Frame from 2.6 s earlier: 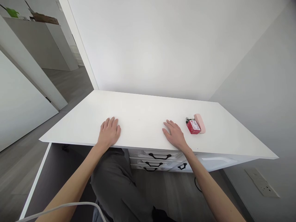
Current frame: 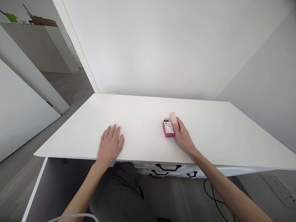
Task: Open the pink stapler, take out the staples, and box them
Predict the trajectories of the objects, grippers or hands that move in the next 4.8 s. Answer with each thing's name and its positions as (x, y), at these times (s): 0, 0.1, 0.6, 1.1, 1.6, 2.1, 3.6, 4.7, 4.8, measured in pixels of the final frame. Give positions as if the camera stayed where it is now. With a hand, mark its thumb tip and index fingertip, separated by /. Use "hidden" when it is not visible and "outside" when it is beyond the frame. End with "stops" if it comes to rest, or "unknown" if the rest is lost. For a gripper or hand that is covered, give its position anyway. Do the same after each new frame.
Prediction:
pink stapler: hidden (166, 120) (152, 120) (151, 118) stops
black binder clips: hidden (159, 120) (135, 121) (135, 121) (122, 116) (113, 112) stops
red and white staple box: hidden (161, 128) (147, 128) (147, 128) (147, 128) (147, 128) (113, 118) (103, 126) (103, 126)
red and white staple box: hidden (161, 131) (148, 132) (147, 131) (147, 131) (147, 131) (114, 121) (105, 129) (104, 129)
red and white staple box: hidden (161, 134) (148, 135) (148, 135) (148, 135) (148, 135) (113, 123) stops

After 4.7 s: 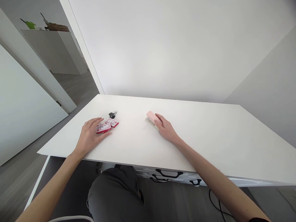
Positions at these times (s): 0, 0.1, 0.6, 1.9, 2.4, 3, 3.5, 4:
pink stapler: (153, 118) (153, 118) (153, 118) (151, 122) (150, 122) (149, 125) stops
red and white staple box: (104, 127) (103, 127) (94, 137) (101, 130) stops
left hand: (110, 131)/(105, 120) (109, 130)/(106, 122) (97, 139)/(97, 133) (134, 128)/(135, 123) (145, 125)/(145, 125) (148, 128)/(142, 131) (149, 128)/(141, 131) (149, 131)/(147, 131)
right hand: (155, 120)/(155, 114) (155, 120)/(154, 114) (155, 120)/(154, 114) (153, 123)/(151, 120) (152, 124)/(149, 121) stops

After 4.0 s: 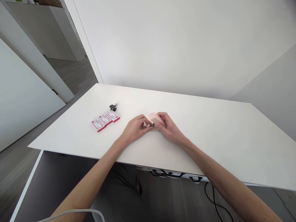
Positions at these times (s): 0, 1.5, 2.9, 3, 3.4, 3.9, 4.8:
strip of metal staples: hidden hidden hidden hidden (151, 123) (137, 111) (136, 110)
left hand: (154, 128)/(150, 127) (154, 129)/(153, 130) (153, 129)/(151, 128) (153, 128)/(151, 127) (152, 124)/(149, 122) (137, 109)/(132, 111) (135, 109)/(130, 110)

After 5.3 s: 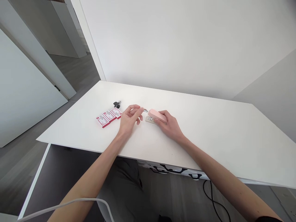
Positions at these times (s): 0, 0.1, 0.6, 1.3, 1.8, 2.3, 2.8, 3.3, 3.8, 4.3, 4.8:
pink stapler: (156, 116) (154, 113) (131, 102) stops
red and white staple box: (117, 113) (117, 113) (117, 113) (117, 113) (116, 113) (129, 124) (131, 127) (132, 128) (146, 132) (148, 131) (149, 133)
strip of metal staples: (145, 110) (149, 114) (143, 110) (149, 114) (148, 114) (148, 113) (144, 120) (143, 123) (148, 115) (142, 126) (141, 129)
left hand: (144, 109)/(140, 110) (149, 113)/(145, 112) (143, 108)/(139, 110) (149, 113)/(144, 111) (122, 115)/(116, 108) (134, 129)/(127, 114) (134, 130)/(132, 118) (135, 132)/(132, 119) (148, 135)/(145, 121) (138, 126)/(138, 120) (139, 126)/(139, 121)
right hand: (155, 119)/(156, 116) (152, 116)/(153, 113) (138, 103)/(137, 101) (150, 112)/(148, 118) (150, 112)/(148, 118) (150, 112)/(148, 117) (145, 117)/(144, 122) (144, 120)/(143, 124) (149, 114)/(149, 118) (143, 124)/(143, 127) (141, 127)/(143, 128)

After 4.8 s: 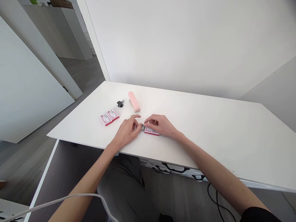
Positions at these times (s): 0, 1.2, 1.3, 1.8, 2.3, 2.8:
red and white staple box: (151, 131) (149, 131) (149, 129) (148, 127) (140, 127) (128, 113)
left hand: (141, 124)/(142, 119) (143, 126)/(146, 121) (146, 127)/(145, 123) (146, 133)/(140, 126) (141, 129)/(139, 126) (130, 112)/(128, 112)
right hand: (144, 125)/(145, 126) (143, 136)/(146, 130) (143, 134)/(146, 129) (143, 131)/(143, 126) (152, 113)/(150, 116) (151, 114)/(150, 118)

